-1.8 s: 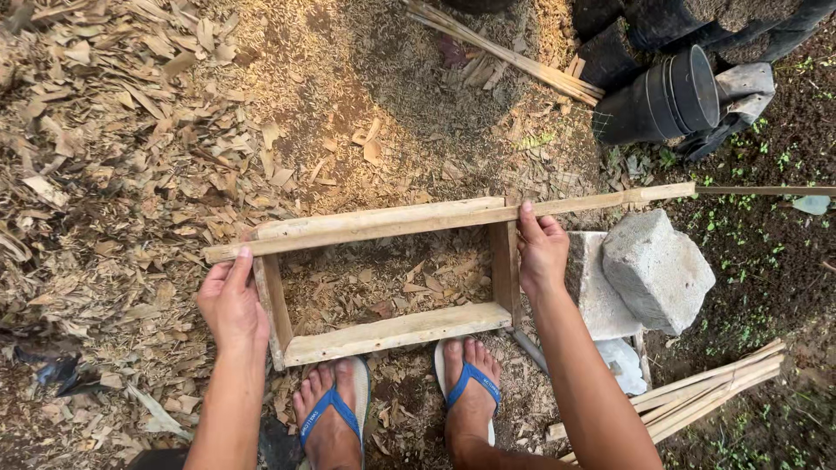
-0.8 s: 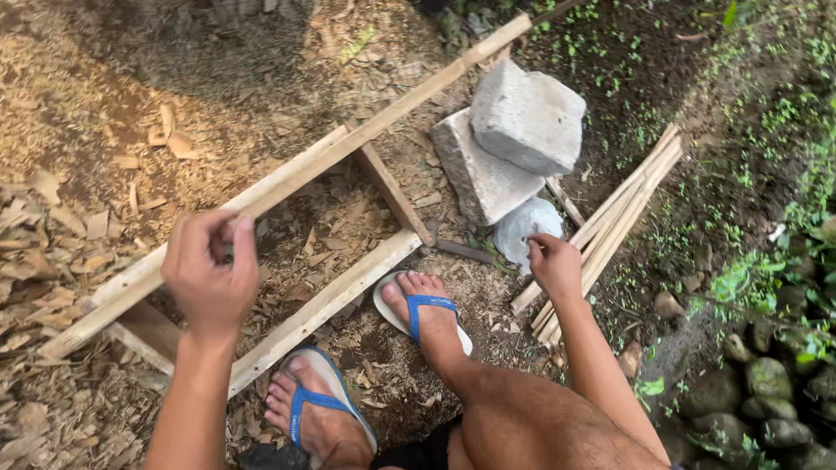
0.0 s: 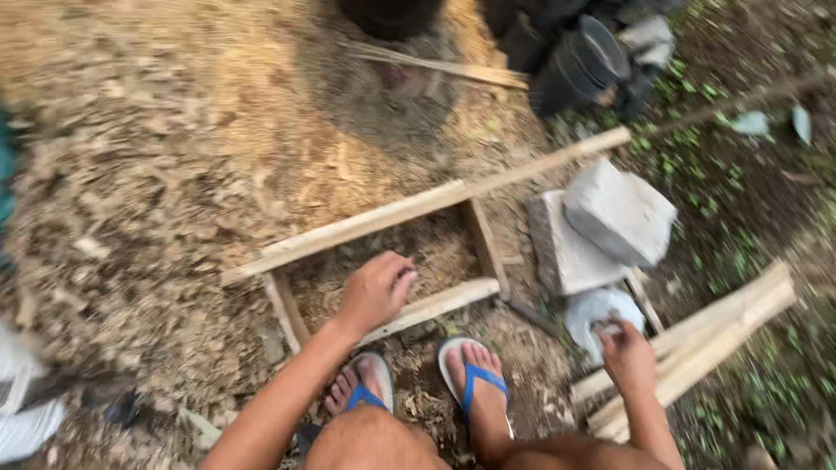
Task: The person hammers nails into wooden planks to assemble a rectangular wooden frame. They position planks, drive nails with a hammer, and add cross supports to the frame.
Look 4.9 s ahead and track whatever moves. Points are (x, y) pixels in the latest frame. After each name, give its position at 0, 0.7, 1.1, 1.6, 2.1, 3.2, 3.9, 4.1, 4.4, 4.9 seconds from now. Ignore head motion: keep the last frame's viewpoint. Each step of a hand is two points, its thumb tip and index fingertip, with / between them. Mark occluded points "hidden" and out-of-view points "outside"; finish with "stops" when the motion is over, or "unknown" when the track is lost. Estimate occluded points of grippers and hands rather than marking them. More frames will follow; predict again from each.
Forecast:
long bamboo slat: (428, 202) (428, 202) (428, 202) (479, 160) (477, 155) (422, 142) (413, 167) (414, 170) (418, 170) (418, 177)
metal hammer: (528, 313) (523, 313) (521, 312) (520, 315) (541, 251) (511, 193) (526, 191) (529, 194) stops
small nail: (598, 329) (502, 318) hidden hidden hidden (468, 200) (458, 185) stops
left hand: (415, 278)/(410, 272) (489, 317)/(503, 294) (450, 238)/(452, 232) (468, 184)/(469, 181) (464, 189)/(466, 184) (463, 203)/(462, 197) (452, 192)/(451, 184) stops
right hand: (602, 330)/(613, 315) (503, 311)/(492, 278) (516, 318)/(522, 298) (518, 315)/(526, 301) (525, 254)/(532, 254) (491, 190)/(498, 188) (497, 194)/(503, 179) (501, 198)/(505, 187) (501, 199)/(506, 188) (505, 203)/(512, 190)

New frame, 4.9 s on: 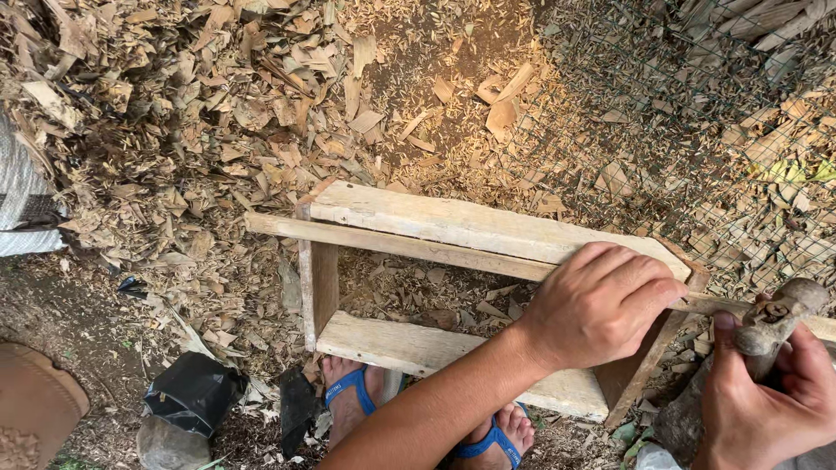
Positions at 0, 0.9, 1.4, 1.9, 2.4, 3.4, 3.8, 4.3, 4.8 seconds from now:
long bamboo slat: (640, 292) (640, 293) (638, 295) (638, 294) (633, 293) (665, 305) (653, 309) (638, 306) (629, 300)
metal hammer: (771, 336) (767, 340) (770, 343) (768, 340) (765, 341) (748, 347) (738, 339) (782, 406) (781, 413)
small nail: (683, 300) (680, 304) (679, 307) (681, 305) (681, 303) (710, 327) hidden hidden hidden
left hand: (663, 300)/(673, 287) (668, 304)/(675, 292) (660, 303)/(671, 291) (661, 305)/(672, 292) (663, 303)/(672, 291) (703, 320)/(712, 315) (694, 324)/(695, 321) (676, 310)/(661, 304) (668, 304)/(649, 296)
right hand: (724, 326)/(759, 319) (728, 328)/(760, 318) (726, 330)/(759, 317) (728, 320)/(765, 308) (725, 320)/(766, 310) (726, 335)/(778, 317) (709, 335)/(781, 328) (767, 423)/(782, 404) (777, 431)/(795, 412)

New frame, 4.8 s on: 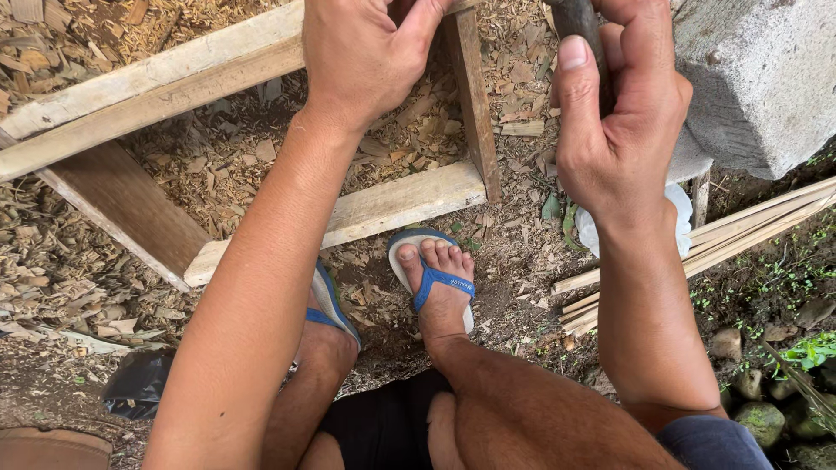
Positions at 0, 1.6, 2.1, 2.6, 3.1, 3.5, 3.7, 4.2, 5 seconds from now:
metal hammer: (576, 23) (550, 14) (542, 23) (596, 30) (626, 40) (607, 14) (591, 14) (602, 25) outside
left hand: outside (453, 2)/(444, 9) (463, 3)/outside unknown
right hand: (584, 50)/(586, 9) (577, 54)/outside (570, 67)/(579, 17) (605, 58)/(616, 8) (574, 65)/(578, 12) (604, 55)/(613, 19) (586, 69)/(591, 21) (593, 62)/outside (615, 55)/outside

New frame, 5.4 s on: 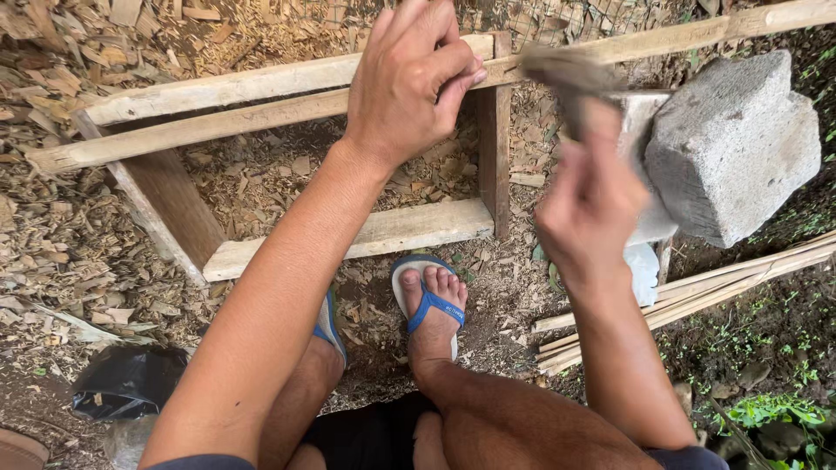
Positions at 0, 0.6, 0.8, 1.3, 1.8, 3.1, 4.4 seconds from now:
metal hammer: (575, 102) (684, 70) (603, 56) (583, 37) (608, 25) (691, 117) (593, 82)
right hand: (596, 139)/(608, 96) (654, 116)/(670, 56) (640, 90)/(634, 40) (629, 49)/(607, 28) (633, 56)/(616, 31) (634, 151)/(667, 99) (614, 141)/(634, 94)

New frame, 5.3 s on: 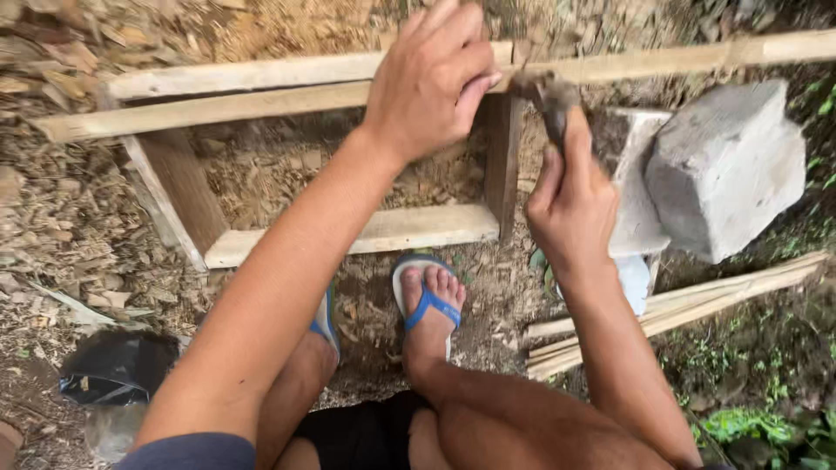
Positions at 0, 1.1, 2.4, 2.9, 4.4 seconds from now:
long bamboo slat: (468, 82) (465, 83) (479, 72) (492, 66) outside
metal hammer: (555, 115) (591, 83) (549, 209) (535, 238) (516, 255)
rectangular wooden frame: (321, 154) (321, 154) (321, 154) (347, 150) (351, 122)
left hand: (491, 76)/(477, 79) (489, 81)/(470, 17) (450, 77)/(430, 14) (264, 165)/(234, 109) (236, 31)/outside
right hand: (567, 154)/(590, 113) (610, 93)/(573, 107) (555, 234)/(544, 226) (538, 260)/(554, 239) (581, 273)/(593, 271)

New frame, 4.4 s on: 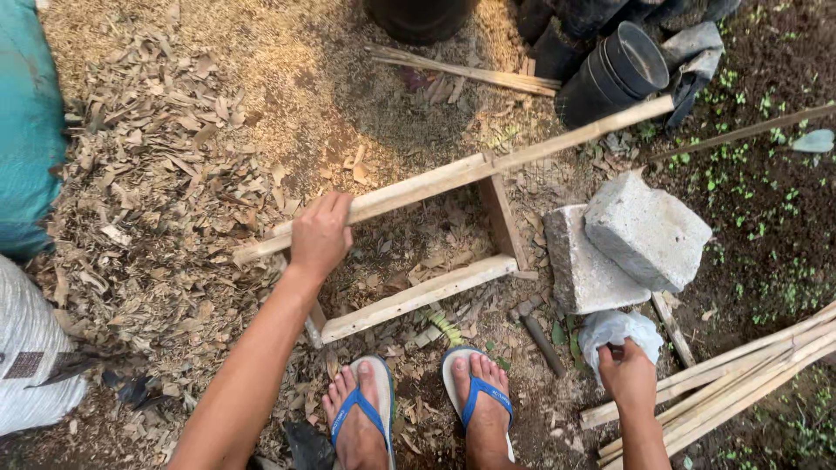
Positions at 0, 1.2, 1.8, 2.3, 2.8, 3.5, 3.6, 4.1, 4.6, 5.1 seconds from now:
long bamboo slat: (457, 175) (488, 168) stops
thin bamboo slat: hidden (747, 418) (763, 423) outside (459, 206) (358, 216) (365, 215) (392, 206) (406, 202) (386, 201)
rectangular wooden frame: (398, 251) (425, 227) stops
right hand: (598, 339)/(610, 338) (687, 418)/(692, 422) (704, 445)/(708, 448) (764, 432)/(763, 431) (613, 254)/(618, 234) (495, 197)/(485, 179) (499, 194)/(486, 178) (505, 194)/(494, 178) (506, 189)/(500, 179) (542, 185)/(556, 157)

